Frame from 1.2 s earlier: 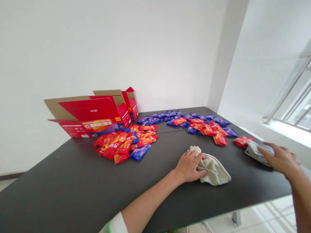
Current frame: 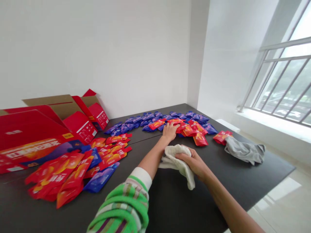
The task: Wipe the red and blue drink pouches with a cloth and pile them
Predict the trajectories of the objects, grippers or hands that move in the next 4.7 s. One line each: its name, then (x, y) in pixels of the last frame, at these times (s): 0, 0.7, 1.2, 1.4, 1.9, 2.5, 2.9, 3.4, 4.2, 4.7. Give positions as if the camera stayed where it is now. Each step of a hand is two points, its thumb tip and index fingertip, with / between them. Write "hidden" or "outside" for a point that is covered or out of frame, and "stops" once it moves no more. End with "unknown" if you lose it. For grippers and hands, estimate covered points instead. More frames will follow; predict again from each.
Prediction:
white cloth: (178, 161) (186, 152) (164, 171) (137, 197) (151, 179) (146, 192) (151, 183) (145, 204) (148, 191) (153, 184)
red drink pouch: (174, 122) (143, 188) (126, 209) outside (121, 207) (111, 214) (117, 206) (120, 195) (122, 191) (122, 199)
left hand: (177, 132)/(180, 125) (140, 192)/(151, 173) (130, 229)/(126, 200) (127, 221)/(131, 202) (130, 224)/(126, 201) (119, 227)/(126, 195) (124, 223)/(126, 191) (124, 220)/(128, 192) (127, 213)/(130, 186) (128, 213)/(130, 186)
right hand: (177, 156)/(175, 154) (184, 150)/(180, 147) (150, 176)/(153, 172) (122, 214)/(123, 200) (136, 194)/(139, 184) (123, 203)/(130, 193) (131, 194)/(135, 184) (122, 209)/(125, 196) (129, 197)/(132, 186) (136, 188)/(139, 178)

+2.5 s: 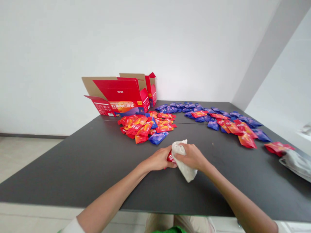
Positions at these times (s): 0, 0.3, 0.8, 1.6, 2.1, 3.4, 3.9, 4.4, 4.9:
white cloth: (184, 160) (187, 155) (181, 167) (187, 160) (191, 156) (188, 160) (191, 159) (200, 151) (206, 153)
red drink pouch: (172, 157) (175, 154) (178, 149) (178, 147) (176, 152) (176, 150) (176, 150) (159, 135) (144, 123)
left hand: (174, 167)/(178, 151) (177, 167)/(178, 150) (177, 165)/(180, 150) (179, 162)/(182, 147) stops
right hand: (177, 155)/(179, 152) (181, 152)/(183, 148) (176, 158)/(176, 153) (180, 154)/(180, 149) (185, 151)/(185, 146) (182, 154)/(182, 148) (184, 154)/(185, 149) (196, 144)/(198, 143) (202, 145)/(205, 144)

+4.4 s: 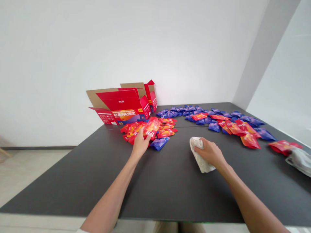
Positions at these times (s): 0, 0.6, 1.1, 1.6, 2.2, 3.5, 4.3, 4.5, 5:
white cloth: (201, 155) (207, 156) (209, 158) (209, 158) (209, 158) (193, 157) (184, 166) (188, 162) (191, 158)
red drink pouch: (160, 141) (145, 129) (145, 132) stops
red drink pouch: (199, 116) (199, 116) (199, 116) (195, 118) (180, 139) (181, 161) (177, 160) (178, 158) (180, 157)
right hand: (196, 148)/(199, 146) (203, 148)/(207, 147) (207, 125)/(207, 120) (194, 122)/(195, 117) (184, 142)/(179, 139) (187, 157)/(188, 151) (181, 163)/(181, 156) (185, 159)/(186, 152) (186, 157)/(188, 151)

